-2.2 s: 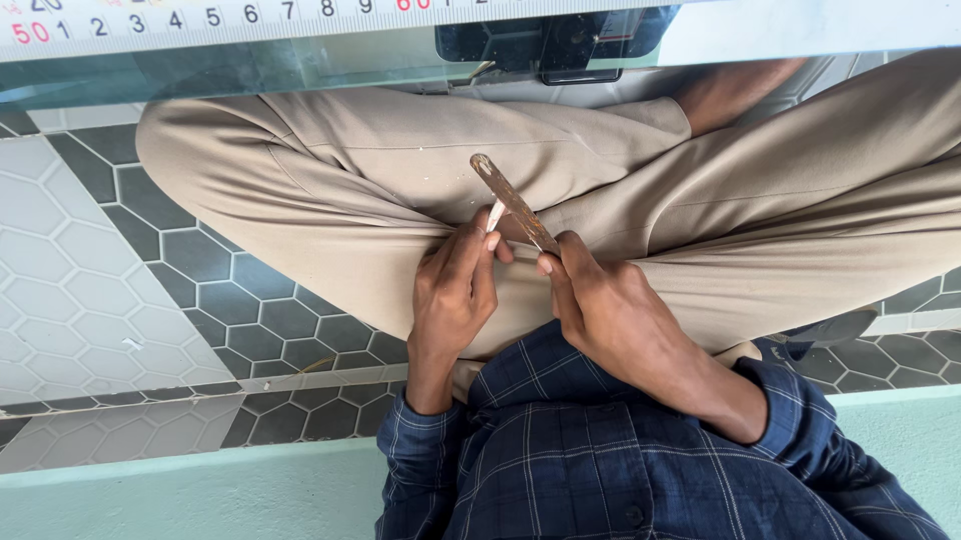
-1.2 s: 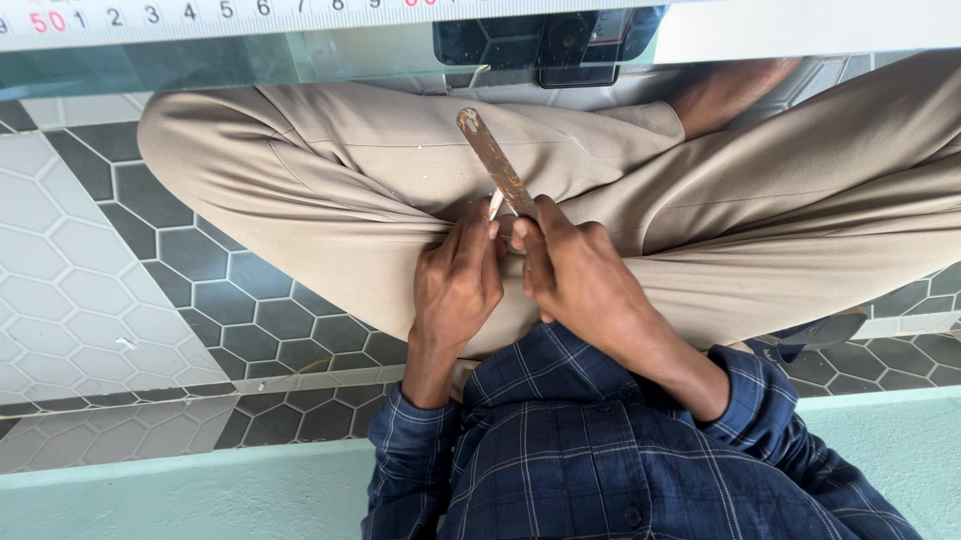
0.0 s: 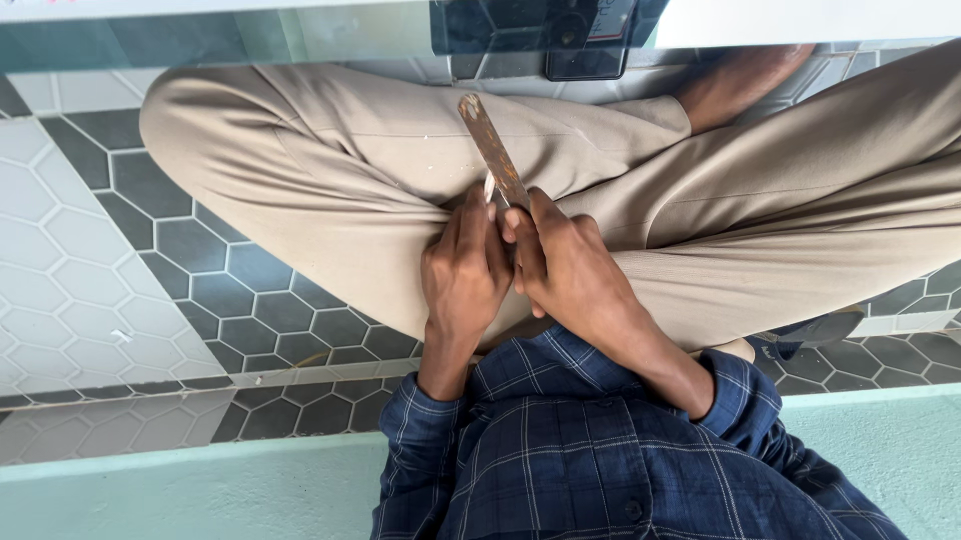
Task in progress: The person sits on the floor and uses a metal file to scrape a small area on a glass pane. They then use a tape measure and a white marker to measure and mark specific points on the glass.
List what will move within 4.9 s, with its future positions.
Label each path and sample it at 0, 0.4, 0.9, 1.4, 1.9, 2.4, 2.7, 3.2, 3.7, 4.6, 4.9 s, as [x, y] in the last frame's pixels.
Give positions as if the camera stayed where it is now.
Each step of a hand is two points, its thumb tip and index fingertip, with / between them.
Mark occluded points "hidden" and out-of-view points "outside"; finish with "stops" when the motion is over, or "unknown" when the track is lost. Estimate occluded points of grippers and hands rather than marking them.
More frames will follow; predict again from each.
rusty flat metal file: [497, 156] [495, 152] [495, 144] [498, 153] [495, 148] [488, 165] [516, 145] [500, 156] [495, 148] [493, 155] [492, 137]
left hand: [490, 214]/[477, 184] [492, 222]/[480, 187] [495, 225]/[484, 190] [513, 233]/[482, 186] [497, 223]/[484, 187] [497, 226]/[483, 185] [490, 222]/[483, 199] [493, 220]/[489, 195] [496, 220]/[485, 195] [501, 219]/[474, 185] [507, 220]/[480, 188]
right hand: [515, 219]/[520, 221] [508, 218]/[513, 226] [509, 205]/[510, 224] [510, 193]/[507, 224] [516, 209]/[533, 215] [496, 237]/[513, 204] [530, 216]/[526, 230] [522, 225]/[525, 230] [515, 217]/[534, 221] stops

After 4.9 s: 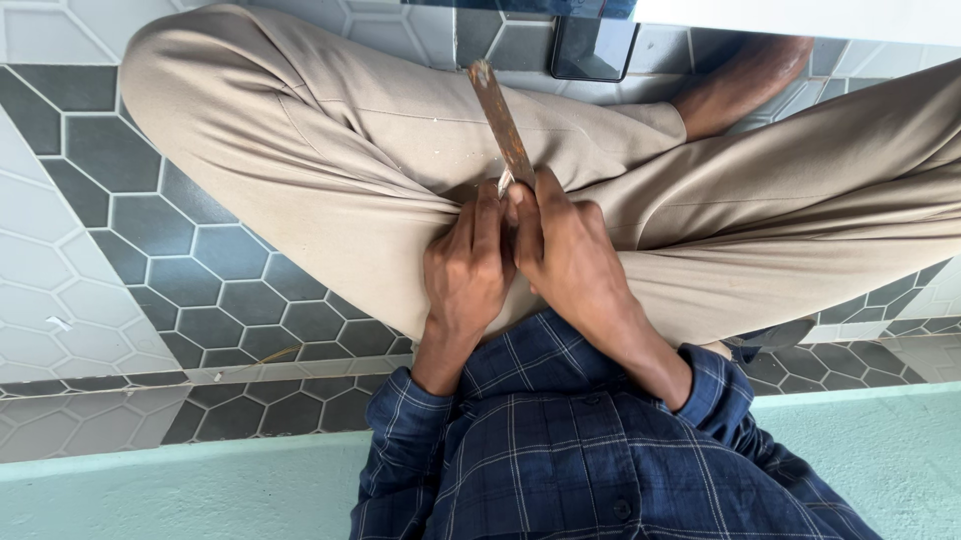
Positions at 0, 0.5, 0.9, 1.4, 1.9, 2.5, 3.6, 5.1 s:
rusty flat metal file: [506, 129] [510, 151] [501, 145] [497, 123] [501, 148] [499, 132] [504, 144] [509, 148]
left hand: [511, 215]/[486, 181] [502, 209]/[487, 179] [497, 204]/[482, 174] [504, 216]/[482, 177] [497, 209]/[480, 174] [503, 221]/[483, 182] [500, 216]/[477, 171] [490, 213]/[480, 183]
right hand: [519, 208]/[528, 205] [517, 204]/[525, 209] [515, 205]/[514, 218] [505, 198]/[517, 210] [510, 207]/[517, 220] [510, 204]/[513, 225] [516, 207]/[509, 234] [523, 218]/[527, 230]

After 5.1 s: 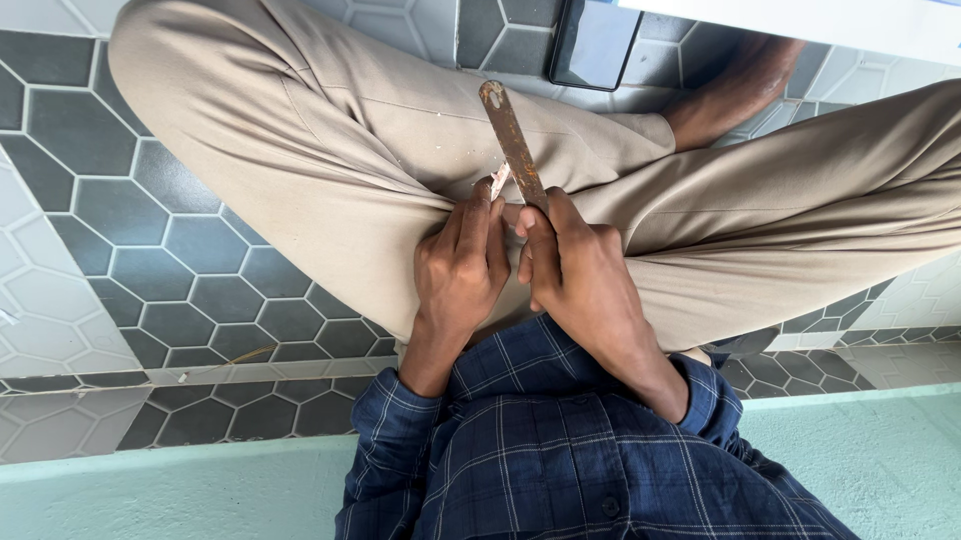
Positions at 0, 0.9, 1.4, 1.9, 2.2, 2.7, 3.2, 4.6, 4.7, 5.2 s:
rusty flat metal file: [517, 148] [499, 188] [504, 181] [489, 145] [553, 123] [519, 194] [517, 194] [509, 194] [507, 192] [581, 100]
right hand: [528, 218]/[530, 231] [528, 241]/[550, 178] [535, 227]/[557, 159] [528, 190]/[543, 125] [577, 174]/[601, 119] [544, 240]/[565, 175] [543, 243]/[565, 179] [536, 243]/[557, 177] [534, 243]/[551, 178] [583, 153]/[610, 103]

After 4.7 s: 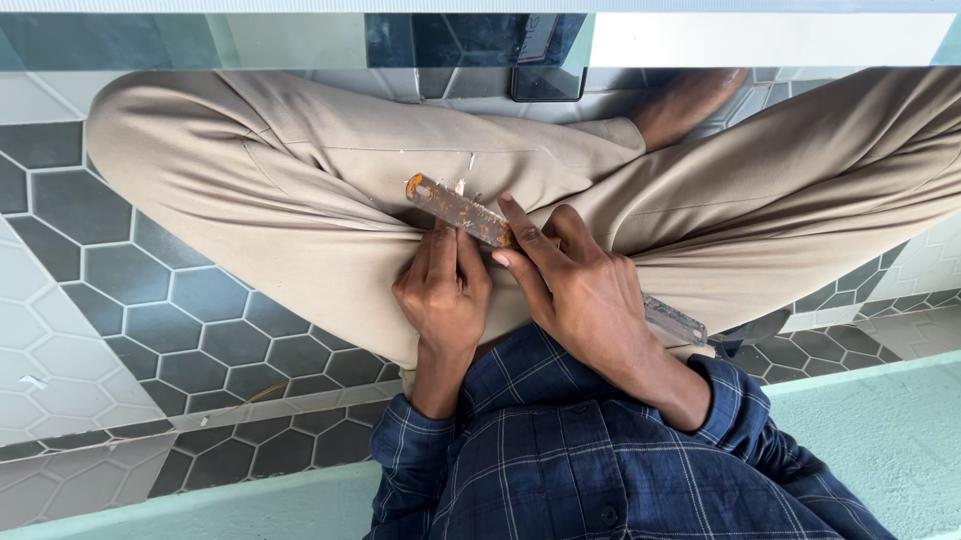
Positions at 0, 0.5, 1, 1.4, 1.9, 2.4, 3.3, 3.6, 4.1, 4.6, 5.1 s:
rusty flat metal file: [467, 214] [527, 118] [516, 171] [532, 177] [498, 197] [493, 202] [511, 209] [510, 205] [547, 193] [499, 191] [494, 194]
small white chalk marker: [458, 189] [462, 216] [448, 208] [465, 213] [502, 239] [499, 236] [496, 233] [494, 231] [497, 236] [507, 237] [508, 241]
left hand: [459, 228]/[448, 205] [463, 234]/[449, 211] [452, 229]/[448, 206] [463, 235]/[462, 207] [489, 250]/[497, 231] [486, 248]/[490, 233] [491, 246]/[484, 227] [487, 243]/[478, 229] [490, 246]/[481, 229] [492, 253]/[486, 230] [496, 256]/[491, 234]
right hand: [500, 260]/[508, 196] [537, 167]/[557, 116] [554, 220]/[551, 190] [567, 228]/[556, 221] [543, 229]/[548, 225] [542, 235]/[550, 230] [553, 241]/[557, 227] [554, 244]/[561, 225] [576, 241]/[578, 239] [544, 234]/[548, 239] [541, 233]/[545, 240]

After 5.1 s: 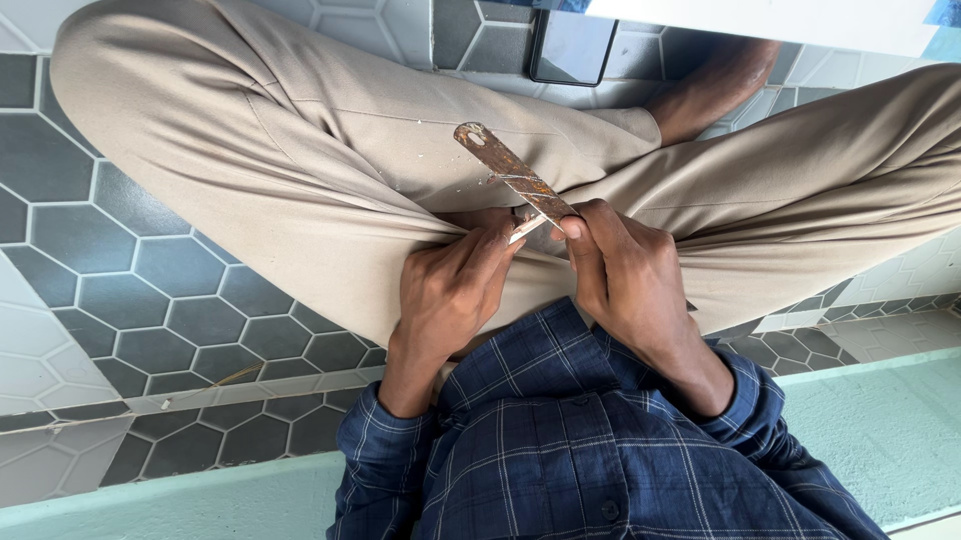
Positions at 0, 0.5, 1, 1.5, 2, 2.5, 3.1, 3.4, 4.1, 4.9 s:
rusty flat metal file: [520, 177] [533, 182] [579, 181] [524, 196] [513, 191] [515, 181] [519, 201] [592, 215] [502, 173] [501, 184]
small white chalk marker: [527, 228] [516, 211] [501, 208] [523, 230] [527, 227] [526, 226] [496, 221] [507, 220] [514, 221] [499, 222]
left hand: [512, 243]/[510, 220] [503, 232]/[499, 210] [498, 228]/[494, 205] [512, 242]/[510, 218] [512, 244]/[512, 211] [508, 241]/[503, 212] [487, 242]/[491, 219] [497, 238]/[497, 215] [500, 238]/[495, 214] [491, 237]/[487, 214]
right hand: [567, 222]/[568, 231] [569, 227]/[575, 239] [631, 206]/[559, 237] [578, 238]/[580, 223] [565, 228]/[570, 211] [559, 230]/[564, 219] [563, 245]/[567, 238] [595, 246]/[593, 239] [547, 225]/[556, 216] [566, 236]/[576, 226]

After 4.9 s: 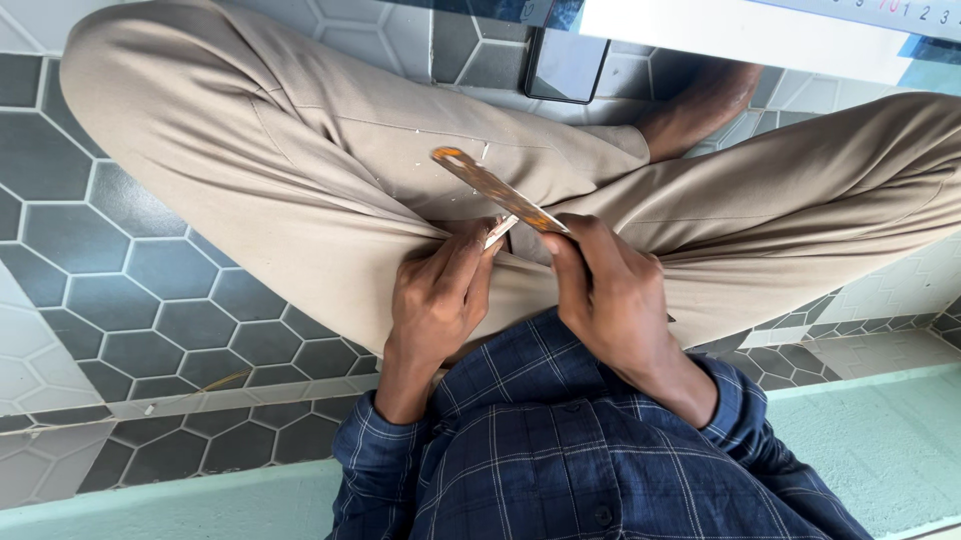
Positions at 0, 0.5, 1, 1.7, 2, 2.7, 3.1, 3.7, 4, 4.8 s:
rusty flat metal file: [503, 193] [491, 176] [625, 216] [493, 165] [496, 176] [527, 202] [528, 212] [525, 211] [524, 203] [531, 204]
small white chalk marker: [500, 229] [501, 224] [476, 221] [496, 218] [489, 216] [496, 220] [497, 231] [498, 218] [498, 219] [504, 224]
left hand: [492, 244]/[489, 222] [492, 241]/[485, 215] [472, 235]/[474, 208] [489, 235]/[480, 208] [480, 231]/[479, 204] [488, 232]/[481, 202] [488, 249]/[486, 214] [485, 230]/[479, 201] [488, 236]/[480, 204] [490, 244]/[486, 209]
right hand: [564, 245]/[574, 235] [544, 233]/[555, 221] [620, 249]/[620, 256] [537, 229]/[549, 222] [542, 233]/[549, 228] [579, 243]/[584, 232] [570, 251]/[577, 239] [571, 243]/[583, 226] [564, 245]/[571, 224] [575, 241]/[576, 209]

